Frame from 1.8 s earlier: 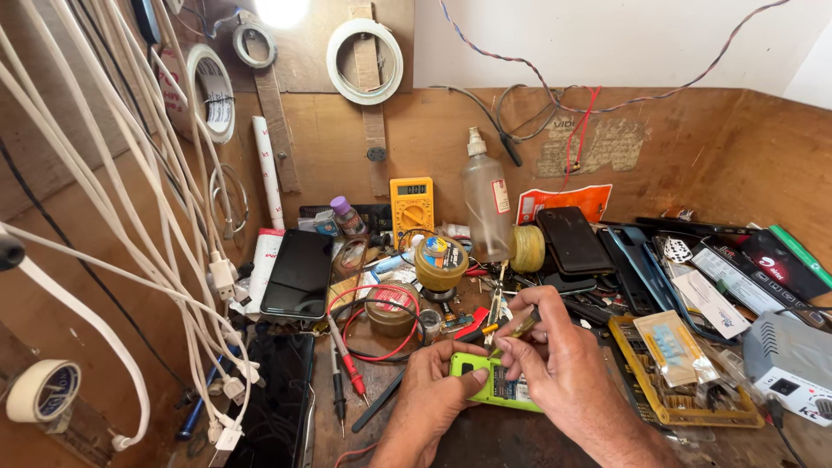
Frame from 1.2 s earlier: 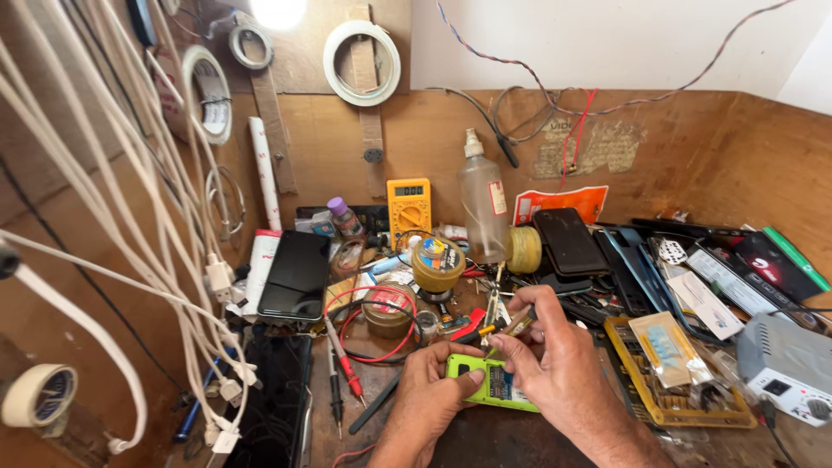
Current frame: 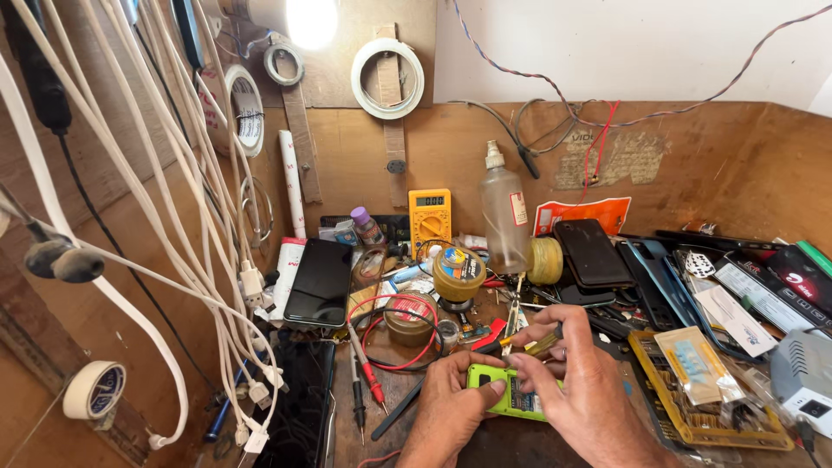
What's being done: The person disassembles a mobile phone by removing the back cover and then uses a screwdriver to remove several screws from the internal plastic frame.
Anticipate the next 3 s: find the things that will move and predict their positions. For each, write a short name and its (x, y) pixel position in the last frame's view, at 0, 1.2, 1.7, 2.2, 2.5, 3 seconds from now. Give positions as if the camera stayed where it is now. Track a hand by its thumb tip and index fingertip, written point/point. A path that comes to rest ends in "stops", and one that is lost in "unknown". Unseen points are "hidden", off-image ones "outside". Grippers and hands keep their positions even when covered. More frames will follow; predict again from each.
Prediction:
lime green mobile phone: (512, 393) (502, 378) (506, 382) (509, 379) (514, 392) (517, 403)
thin yellow-green screwdriver: (534, 346) (592, 361) (565, 366) (564, 367) (566, 368) (574, 377)
left hand: (504, 386)/(505, 367) (479, 349)/(475, 334) (503, 377)/(480, 336) (506, 380)/(489, 327) (505, 374)/(490, 344) (504, 374)/(498, 368)
right hand: (524, 356)/(538, 318) (591, 366)/(601, 358) (563, 368)/(574, 360) (564, 375)/(571, 368) (583, 385)/(590, 378) (606, 431)/(616, 421)

